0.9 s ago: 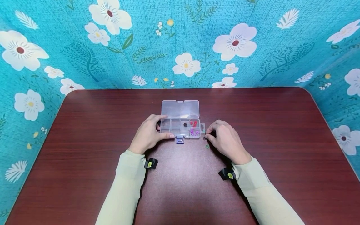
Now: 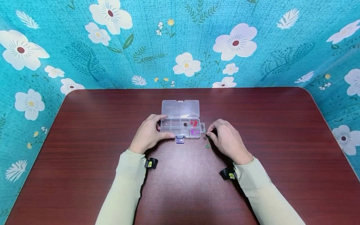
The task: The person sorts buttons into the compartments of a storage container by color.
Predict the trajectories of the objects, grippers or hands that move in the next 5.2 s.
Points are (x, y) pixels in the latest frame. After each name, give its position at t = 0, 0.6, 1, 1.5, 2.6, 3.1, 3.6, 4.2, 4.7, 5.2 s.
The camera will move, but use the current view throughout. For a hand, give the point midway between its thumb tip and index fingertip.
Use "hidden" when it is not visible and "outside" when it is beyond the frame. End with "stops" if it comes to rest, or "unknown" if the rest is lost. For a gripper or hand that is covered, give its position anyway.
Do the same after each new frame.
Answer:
dark brown button: (206, 133) (209, 129) (211, 126) (206, 123) (191, 120) (185, 121) stops
right hand: (212, 134) (215, 130) (217, 127) (212, 124) (196, 121) (190, 122) (188, 122) (189, 122) (202, 123) (213, 127)

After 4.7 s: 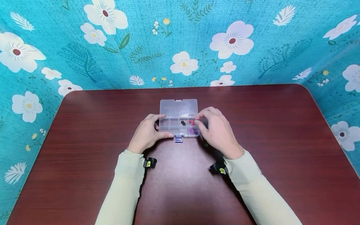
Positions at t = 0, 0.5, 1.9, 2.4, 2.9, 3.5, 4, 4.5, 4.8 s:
right hand: (200, 122) (211, 126) (207, 137) (207, 137) (207, 138) (208, 139) stops

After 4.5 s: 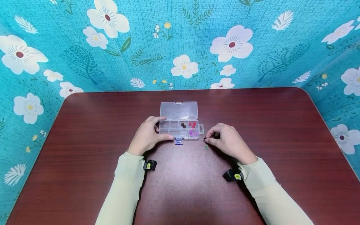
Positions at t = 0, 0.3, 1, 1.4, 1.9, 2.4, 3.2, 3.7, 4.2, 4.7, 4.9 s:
dark brown button: (205, 139) (205, 139) (203, 135) (199, 130) (193, 127) (188, 125) stops
right hand: (210, 140) (210, 140) (207, 136) (204, 132) (197, 128) (193, 126) (188, 125) (187, 125) (187, 125) (193, 124) (195, 123)

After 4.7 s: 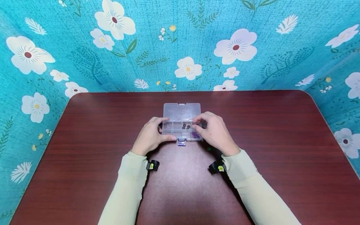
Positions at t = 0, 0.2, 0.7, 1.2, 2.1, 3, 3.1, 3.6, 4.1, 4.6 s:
right hand: (196, 125) (198, 125) (212, 125) (220, 126) (222, 138) (221, 140) stops

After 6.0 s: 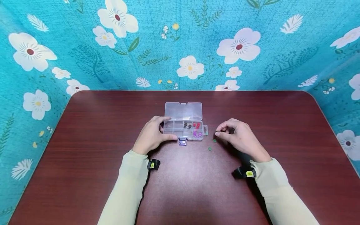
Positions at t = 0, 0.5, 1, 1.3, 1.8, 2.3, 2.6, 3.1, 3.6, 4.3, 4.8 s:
green button: (215, 131) (209, 129) (202, 129) (198, 130) (192, 131) (188, 132) (187, 132) (187, 133) (189, 136) stops
right hand: (219, 133) (213, 131) (206, 131) (202, 131) (195, 132) (191, 133) (191, 134) (191, 135) (193, 134) (199, 130) (210, 124)

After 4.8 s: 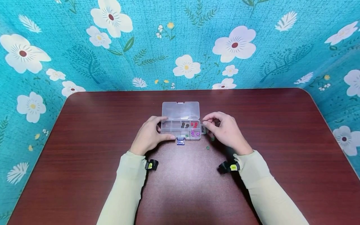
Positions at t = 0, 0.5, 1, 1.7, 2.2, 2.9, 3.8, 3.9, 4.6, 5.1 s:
right hand: (207, 123) (211, 127) (209, 130) (208, 133) (209, 134) (209, 134) (210, 135) (209, 135) (211, 132) (212, 129)

